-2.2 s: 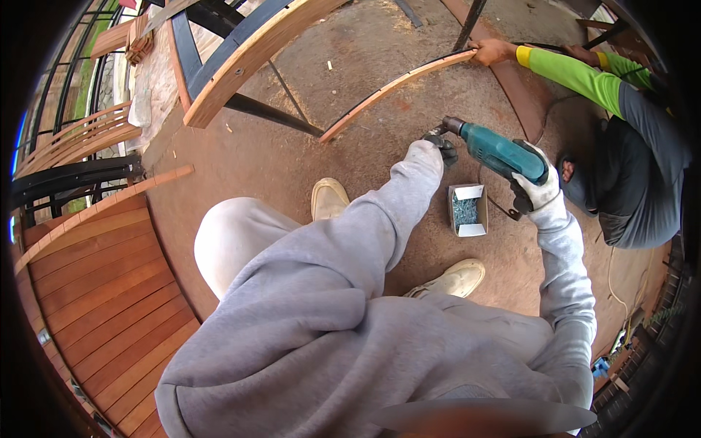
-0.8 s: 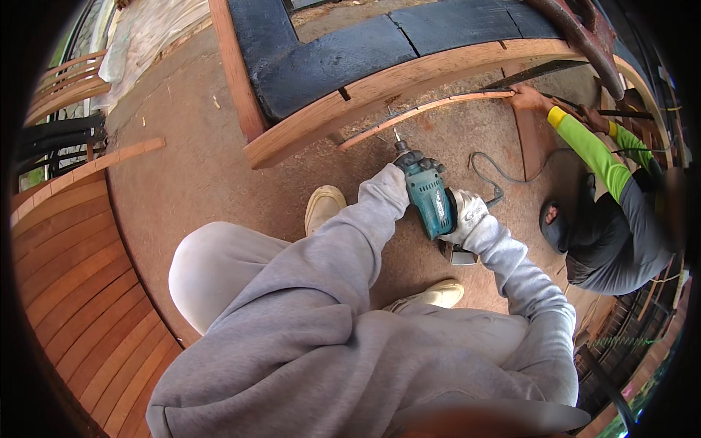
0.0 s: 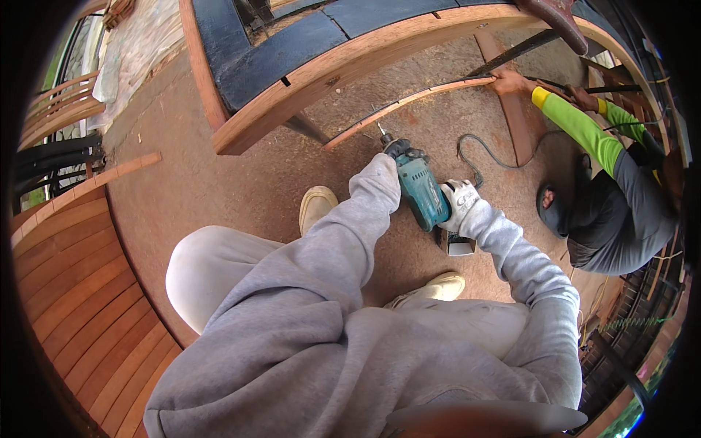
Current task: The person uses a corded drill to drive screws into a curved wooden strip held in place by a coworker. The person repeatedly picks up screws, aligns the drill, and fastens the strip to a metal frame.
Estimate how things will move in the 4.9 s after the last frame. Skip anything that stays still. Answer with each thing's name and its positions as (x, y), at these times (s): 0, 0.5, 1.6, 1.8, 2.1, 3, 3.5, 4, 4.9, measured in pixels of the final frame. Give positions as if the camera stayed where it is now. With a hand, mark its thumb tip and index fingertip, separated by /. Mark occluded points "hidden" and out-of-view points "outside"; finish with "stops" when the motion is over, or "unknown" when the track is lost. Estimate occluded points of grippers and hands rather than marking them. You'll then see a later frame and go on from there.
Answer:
left hand: (404, 148)/(404, 153) (404, 142)/(404, 145) (403, 141)/(402, 141) (405, 141)/(405, 142) (404, 141)/(403, 141) (375, 116)/(389, 128) (372, 130)/(379, 141) stops

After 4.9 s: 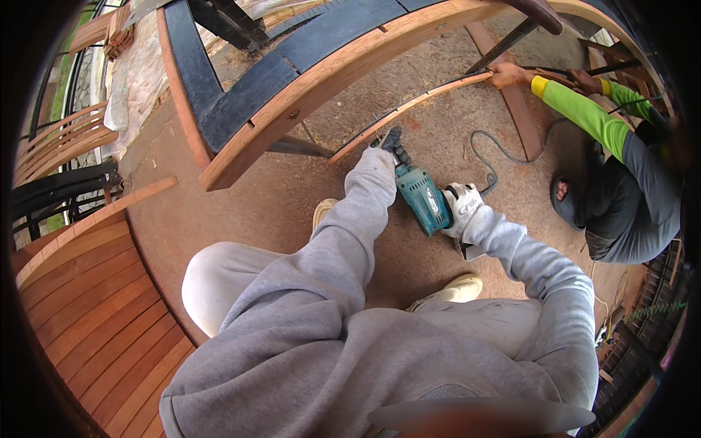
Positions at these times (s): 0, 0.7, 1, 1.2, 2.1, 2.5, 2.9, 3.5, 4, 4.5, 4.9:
teal corded electric drill: (421, 197) (422, 198) (421, 200) (422, 199) (422, 197) (422, 197) (439, 199) (545, 184) (544, 224) (535, 230) (542, 234)
small metal screw: hidden hidden hidden hidden hidden hidden hidden hidden (538, 155) (514, 139) (497, 129)
left hand: (382, 137)/(386, 148) (386, 135)/(386, 146) (387, 130)/(387, 142) (392, 124)/(392, 137) (392, 131)/(391, 143) (397, 126)/(397, 137) (410, 126)/(414, 137) (478, 111)/(489, 105) (463, 125)/(459, 135) (461, 110)/(464, 112) (469, 109)/(471, 111)
right hand: (441, 224)/(442, 195) (442, 227)/(440, 199) (442, 230)/(445, 200) (444, 229)/(448, 198) (441, 226)/(442, 187) (440, 227)/(444, 189) (458, 231)/(458, 186) (557, 205)/(544, 187) (549, 242)/(540, 223) (538, 245)/(530, 230) (545, 252)/(536, 233)

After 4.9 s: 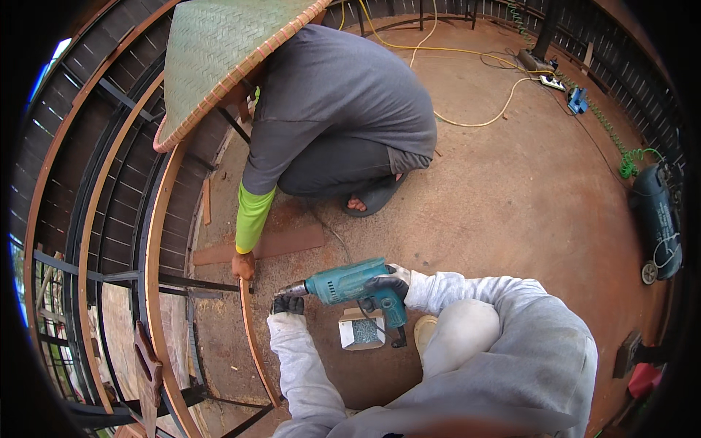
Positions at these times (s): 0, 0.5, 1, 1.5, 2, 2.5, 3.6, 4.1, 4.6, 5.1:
teal corded electric drill: (353, 284) (359, 290) (363, 289) (361, 285) (360, 286) (308, 282) (305, 311) stops
small metal screw: (274, 297) (274, 298) (282, 293) (287, 288) (289, 285) (239, 302) (248, 312) stops
left hand: (272, 295)/(276, 291) (274, 289)/(277, 283) (285, 296)/(284, 288) (283, 289)/(286, 283) (288, 288)/(288, 282) (245, 333)/(242, 335) (260, 327)/(256, 331) stops
right hand: (368, 284)/(356, 285) (380, 285)/(368, 287) (383, 284)/(372, 285) (382, 284)/(368, 282) (382, 285)/(366, 282) (317, 274)/(313, 276) (306, 307)/(309, 307) stops

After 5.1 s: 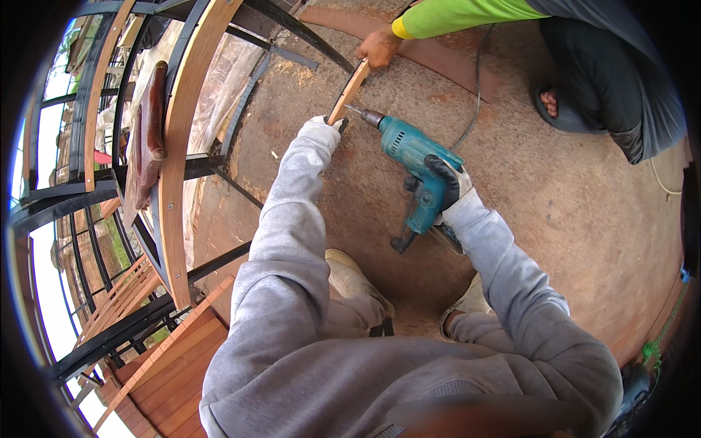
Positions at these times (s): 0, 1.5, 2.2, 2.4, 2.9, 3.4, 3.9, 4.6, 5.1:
right hand: (433, 156)/(422, 155) (436, 166)/(427, 159) (431, 184)/(434, 171) (432, 179)/(432, 166) (431, 181)/(434, 167) (427, 178)/(432, 161) (427, 181)/(433, 163) (429, 178)/(432, 162) (429, 182)/(438, 163)

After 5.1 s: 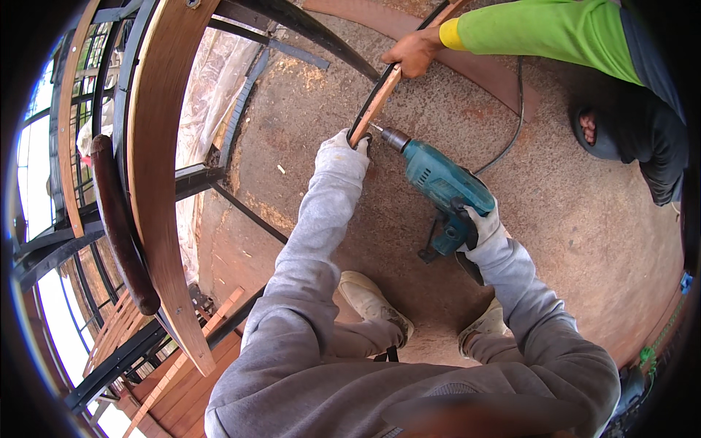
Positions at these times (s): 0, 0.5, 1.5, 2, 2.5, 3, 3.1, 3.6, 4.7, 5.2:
left hand: (366, 141)/(354, 137) (366, 141)/(353, 136) (367, 141)/(355, 136) (370, 137)/(356, 134) (360, 161)/(345, 161) (365, 165)/(352, 160) (364, 164)/(349, 158) (367, 161)/(350, 157) (363, 165)/(347, 163) (361, 165)/(346, 162)
right hand: (458, 209)/(468, 186) (459, 210)/(468, 188) (459, 211)/(471, 184) (454, 213)/(460, 178) (454, 202)/(454, 178) (478, 180)/(449, 179) (476, 182)/(446, 180) (470, 196)/(451, 179) (478, 187)/(449, 179) (480, 187)/(449, 176)

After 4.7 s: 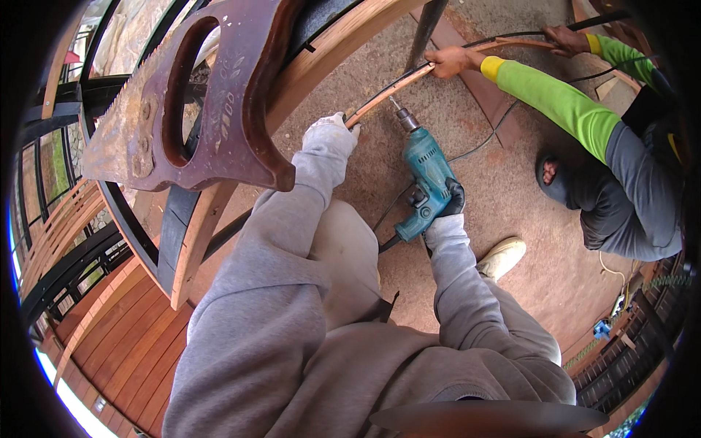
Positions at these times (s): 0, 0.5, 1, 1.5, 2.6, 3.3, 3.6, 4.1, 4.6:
teal corded electric drill: (429, 172) (430, 172) (436, 174) (434, 174) (515, 221) (500, 292) (500, 291) (501, 296) (499, 284)
left hand: (358, 129)/(342, 122) (357, 128)/(341, 121) (358, 129)/(342, 123) (355, 128)/(339, 120) (354, 122)/(335, 108) (501, 184)/(509, 202) (501, 179)/(514, 201) (506, 184)/(525, 187) (487, 178)/(512, 185)
right hand: (454, 181)/(429, 167) (455, 182)/(429, 165) (460, 181)/(434, 169) (459, 185)/(434, 169) (537, 247)/(514, 216) (509, 334)/(496, 278) (509, 333)/(501, 274) (508, 343)/(503, 282) (506, 328)/(499, 275)

